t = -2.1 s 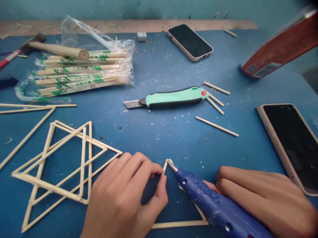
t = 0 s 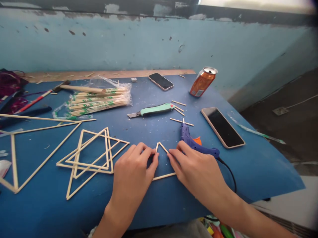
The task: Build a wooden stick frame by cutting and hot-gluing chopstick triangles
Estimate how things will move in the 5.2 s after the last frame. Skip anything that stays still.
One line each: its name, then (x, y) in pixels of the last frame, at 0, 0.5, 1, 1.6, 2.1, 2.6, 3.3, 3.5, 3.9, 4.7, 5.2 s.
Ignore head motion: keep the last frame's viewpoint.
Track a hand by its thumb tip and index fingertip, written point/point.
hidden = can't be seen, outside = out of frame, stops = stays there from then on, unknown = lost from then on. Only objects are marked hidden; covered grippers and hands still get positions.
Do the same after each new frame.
left hand: (154, 154)/(155, 154) (154, 153)/(155, 154) (153, 155)/(155, 151) (155, 153)/(157, 149) stops
right hand: (173, 153)/(172, 157) (170, 150)/(171, 154) (167, 148)/(167, 149) (168, 147)/(168, 152) (168, 146)/(169, 153) (167, 146)/(169, 153) (169, 146)/(170, 154) (169, 146)/(171, 154) (168, 146)/(170, 154) (169, 148)/(170, 155) (166, 149)/(168, 155)

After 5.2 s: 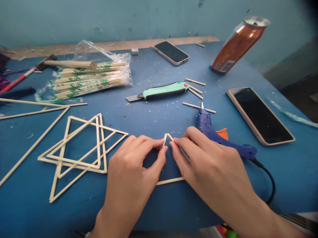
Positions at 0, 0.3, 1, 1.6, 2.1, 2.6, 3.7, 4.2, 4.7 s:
mint green utility knife: (160, 91) (160, 91) (160, 91) (160, 91) (160, 91) (148, 97) (266, 203) (263, 200) (256, 195)
left hand: (162, 149)/(165, 145) (162, 148)/(164, 144) (160, 150)/(165, 145) (133, 173)/(153, 167) (123, 225)/outside (124, 227)/outside (177, 189)/(186, 186) (188, 192)/(198, 180) (189, 192)/(197, 181)
right hand: (177, 144)/(178, 152) (181, 143)/(185, 152) (179, 150)/(179, 158) (242, 151)/(214, 150) (281, 180)/(263, 172) (166, 102)/(159, 96) (285, 215)/(261, 189) (278, 210)/(260, 186) (269, 206)/(252, 180)

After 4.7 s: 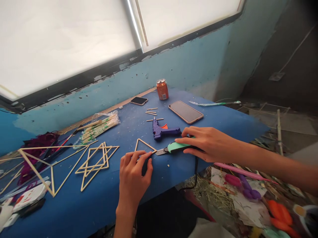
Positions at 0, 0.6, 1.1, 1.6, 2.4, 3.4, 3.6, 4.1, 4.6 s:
mint green utility knife: (176, 147) (174, 147) (175, 147) (177, 148) (149, 168) (145, 173) (144, 174) (144, 177) (140, 176)
left hand: (149, 160)/(152, 153) (149, 159)/(153, 153) (149, 159)/(152, 154) (148, 160)/(152, 154) (122, 161)/(131, 156) (125, 164)/(136, 155) stops
right hand: (185, 150)/(176, 142) (183, 151)/(175, 143) (187, 150)/(178, 143) (185, 153)/(177, 144) (163, 169)/(157, 161) (160, 170)/(155, 162) (158, 170)/(155, 163) (161, 172)/(156, 163) (156, 172)/(152, 164)

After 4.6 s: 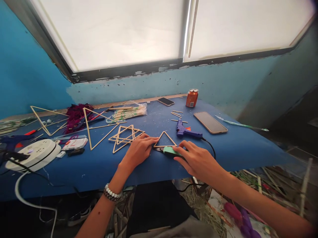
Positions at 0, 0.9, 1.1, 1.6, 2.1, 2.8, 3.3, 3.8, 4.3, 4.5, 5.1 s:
small chopstick triangle: (164, 141) (168, 141) (168, 141) (167, 138) (163, 135) (160, 130) (161, 131) (161, 132) (162, 132) (159, 128) (164, 124)
mint green utility knife: (171, 151) (192, 140) (171, 117) (156, 119) stops
left hand: (151, 144)/(160, 139) (153, 140)/(156, 139) (165, 146)/(163, 142) (162, 142)/(162, 142) (157, 143)/(158, 143) (157, 127)/(156, 126) (158, 127)/(158, 127) (158, 127)/(158, 126) (159, 128)/(159, 127) (154, 125)/(153, 125) (150, 125)/(146, 120)
right hand: (176, 157)/(174, 151) (192, 144)/(188, 136) (173, 121)/(172, 116) (161, 116)/(160, 115) (165, 129)/(167, 134) (164, 127)/(163, 129) (165, 128)/(164, 130) (165, 129)/(166, 131) (165, 130)/(166, 132) (165, 129)/(164, 130) (170, 121)/(168, 123)

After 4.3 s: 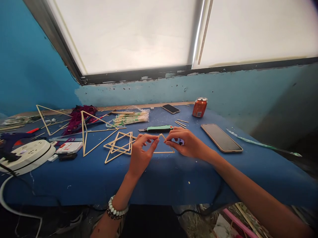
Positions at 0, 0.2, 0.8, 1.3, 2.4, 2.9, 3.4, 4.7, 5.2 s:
small chopstick triangle: (161, 145) (158, 141) (164, 138) (166, 142) (161, 127) (157, 137) (153, 140) (161, 126) (160, 129)
left hand: (158, 140)/(159, 139) (152, 136)/(152, 135) (148, 136)/(143, 130) (167, 139)/(168, 138) (156, 135)/(159, 137) (150, 141)/(153, 142) (149, 141)/(151, 140) (158, 125)/(160, 124) (159, 124)/(158, 124)
right hand: (165, 144)/(166, 145) (165, 142)/(165, 143) (171, 134)/(169, 135) (171, 142)/(168, 142) (172, 133)/(170, 132) (175, 126)/(172, 128) (151, 136)/(152, 136) (165, 123)/(165, 124) (164, 124)/(166, 128)

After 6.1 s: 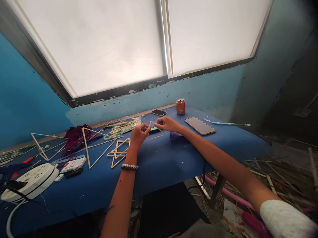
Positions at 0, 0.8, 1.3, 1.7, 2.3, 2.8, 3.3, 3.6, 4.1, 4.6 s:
right hand: (154, 125)/(161, 128) (155, 127)/(157, 128) (156, 127)/(157, 129) (156, 128)/(156, 129) (156, 128)/(155, 129) (156, 128)/(156, 129) (156, 127)/(156, 129) (156, 128)/(156, 129) (161, 121)/(161, 123) (191, 125)/(199, 118)

